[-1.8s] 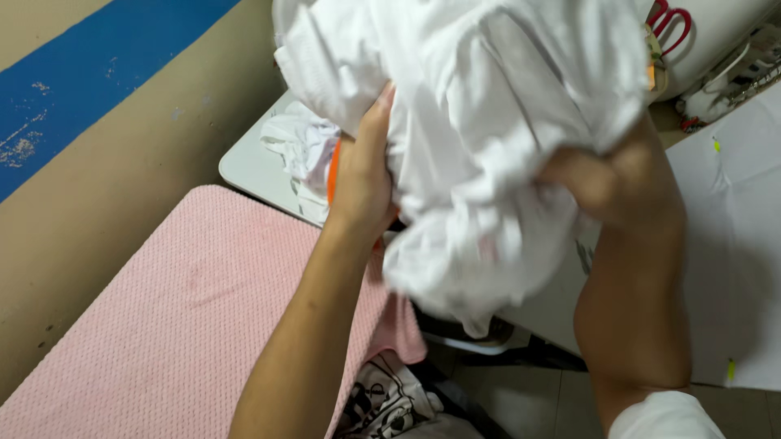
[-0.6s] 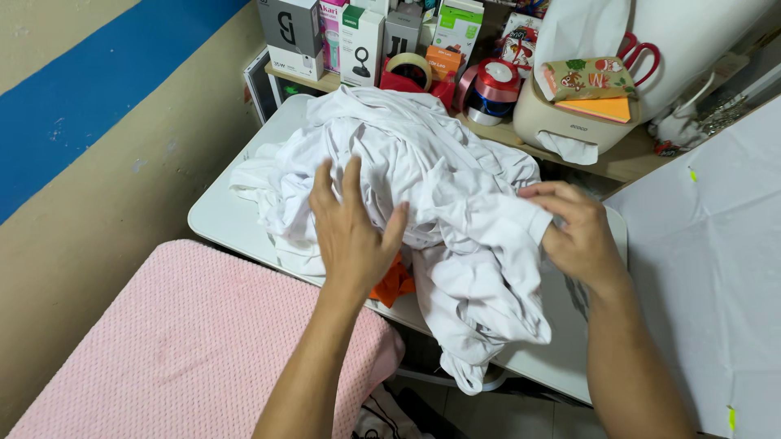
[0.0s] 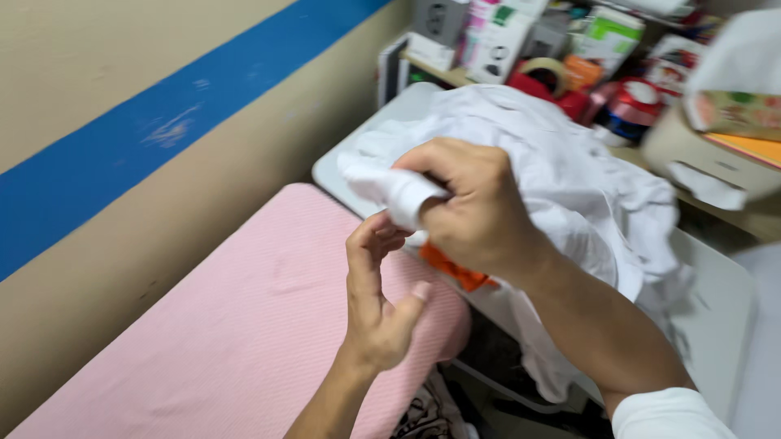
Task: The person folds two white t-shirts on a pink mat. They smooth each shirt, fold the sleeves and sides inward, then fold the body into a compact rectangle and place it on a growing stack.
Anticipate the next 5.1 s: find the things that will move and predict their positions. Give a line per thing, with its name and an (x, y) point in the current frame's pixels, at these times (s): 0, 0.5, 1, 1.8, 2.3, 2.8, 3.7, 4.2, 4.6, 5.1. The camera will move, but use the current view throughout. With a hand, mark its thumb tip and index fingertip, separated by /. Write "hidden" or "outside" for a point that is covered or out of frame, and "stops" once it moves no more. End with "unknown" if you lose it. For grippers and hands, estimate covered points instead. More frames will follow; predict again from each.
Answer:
white t-shirt: (390, 189) outside outside outside (80, 366) outside outside outside (10, 418) (62, 438)
left hand: (418, 276)/(390, 226) outside outside outside/(28, 431) outside outside outside outside outside outside
right hand: (394, 184)/(398, 177) (88, 368)/(80, 383) (96, 370)/(81, 385) (98, 371)/(90, 355) (152, 240)/(130, 230) outside/(72, 420) (77, 394)/(53, 399) (59, 382)/(30, 394) (62, 237)/(67, 217) (136, 364)/(128, 376)

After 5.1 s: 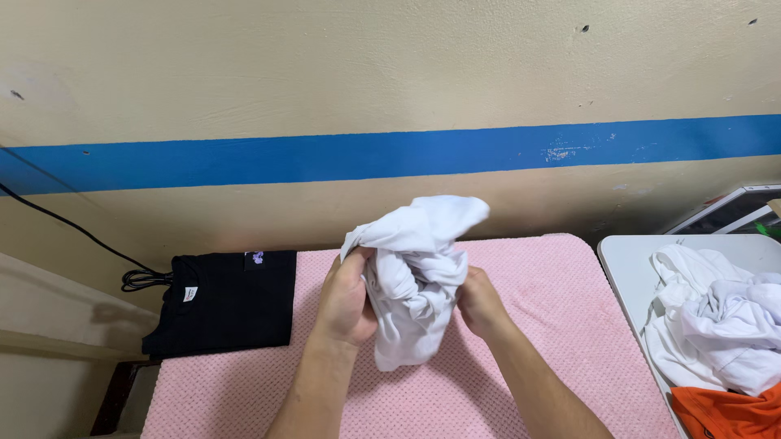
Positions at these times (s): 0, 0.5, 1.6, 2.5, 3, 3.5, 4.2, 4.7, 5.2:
white t-shirt: (412, 274) (409, 305) (408, 286) (449, 263) (469, 279) (411, 316) (405, 336) (394, 257) (447, 328)
left hand: (372, 246)/(393, 229) (402, 277)/(405, 270) (374, 251)/(390, 250) (445, 291)/(461, 272) (377, 217)/(374, 208) (326, 258)/(329, 247) (352, 289)/(323, 278) (294, 219)/(281, 205) (393, 365)/(347, 301)
right hand: (449, 266)/(429, 267) (438, 281)/(411, 274) (503, 252)/(475, 242) (455, 296)/(449, 273) (518, 257)/(523, 225) outside/(425, 410) (459, 250)/(481, 261) (576, 205)/(576, 191) (534, 348)/(539, 323)

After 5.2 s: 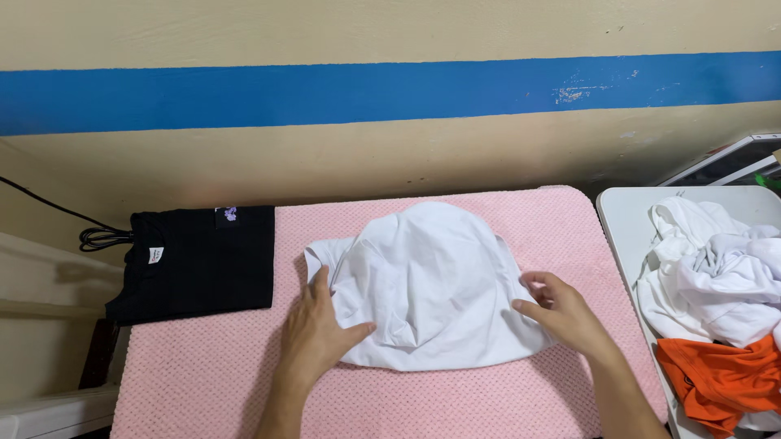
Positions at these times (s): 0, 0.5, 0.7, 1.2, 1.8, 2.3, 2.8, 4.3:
white t-shirt: (427, 290) (416, 208) (422, 174) (412, 258) (420, 287) (415, 302) (402, 294) (401, 276)
left hand: (370, 329)/(320, 265) (329, 197)/(319, 186) (317, 193)/(307, 187) (304, 315)/(316, 296) (334, 293)/(293, 270) (331, 258)/(312, 237) (292, 217)/(286, 219) (322, 271)/(288, 254)
right hand: (516, 307)/(521, 282) (551, 198)/(549, 187) (589, 199)/(586, 185) (561, 290)/(554, 277) (523, 309)/(533, 289) (488, 260)/(490, 259) (477, 212)/(473, 204) (487, 216)/(501, 198)

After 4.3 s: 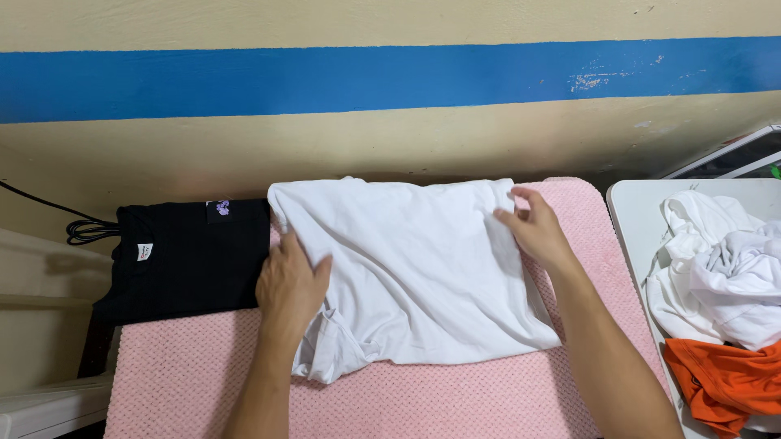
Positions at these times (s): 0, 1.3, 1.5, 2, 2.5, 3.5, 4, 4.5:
white t-shirt: (409, 271) (443, 241) (440, 286) (443, 289) (438, 284) (444, 289) (454, 306) (450, 303)
left hand: (327, 261)/(293, 243) (345, 260)/(339, 236) (340, 326)/(326, 306) (348, 213)/(324, 201) (323, 200)/(314, 203) (321, 244)/(319, 235) (346, 305)/(343, 289) (366, 362)/(357, 351)
right hand: (501, 212)/(517, 193) (593, 218)/(600, 209) (562, 292)/(564, 276) (524, 198)/(532, 201) (548, 183)/(551, 178) (593, 220)/(592, 209) (576, 274)/(573, 264) (590, 286)/(591, 266)

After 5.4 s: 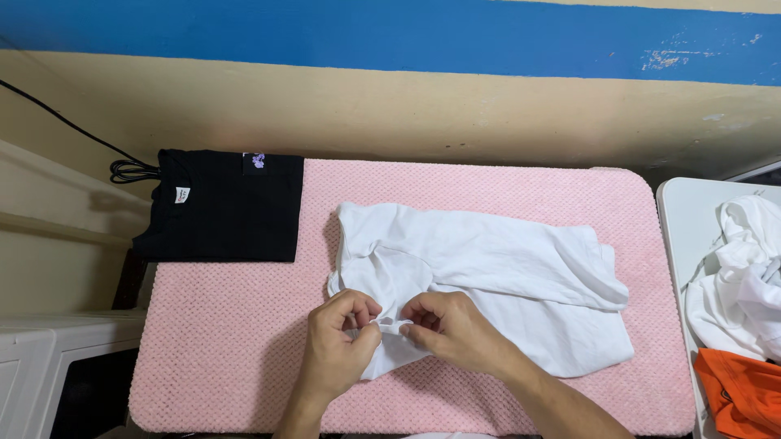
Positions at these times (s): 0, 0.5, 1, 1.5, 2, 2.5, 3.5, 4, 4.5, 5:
white t-shirt: (476, 283) (470, 283) (475, 281) (475, 287) (475, 287) (455, 284) (503, 329) (483, 266) (477, 247) (465, 241)
left hand: (373, 325)/(368, 326) (366, 309)/(371, 310) (362, 311)/(355, 310) (353, 286)/(351, 304) (337, 242)/(323, 230) (351, 265)/(347, 245) (281, 321)/(304, 304) (358, 158)/(358, 165) (378, 129)/(353, 115) (385, 323)/(371, 311)
right hand: (405, 330)/(408, 325) (414, 330)/(417, 326) (422, 302)/(422, 283) (447, 339)/(430, 311) (430, 357)/(429, 328) (600, 280)/(618, 271) outside (621, 166)/(615, 164) (609, 147)/(629, 139) (602, 330)/(614, 337)

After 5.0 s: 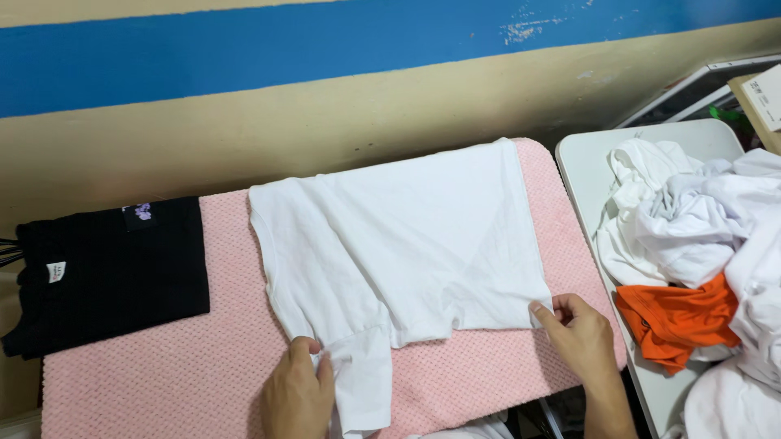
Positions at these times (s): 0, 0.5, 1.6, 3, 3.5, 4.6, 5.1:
white t-shirt: (397, 250) (401, 253) (404, 273) (403, 259) (395, 263) (388, 257) (388, 257)
left hand: (329, 355)/(313, 344) (291, 360)/(251, 343) (262, 333)/(246, 322) (261, 183)/(248, 192) (373, 379)/(355, 343) (366, 333)/(353, 321) (349, 214)/(325, 178)
right hand: (538, 308)/(551, 310) (553, 321)/(547, 313) (564, 345)/(587, 347) (519, 125)/(526, 129) (542, 268)/(554, 276) (484, 226)/(500, 198) (421, 191)/(437, 148)

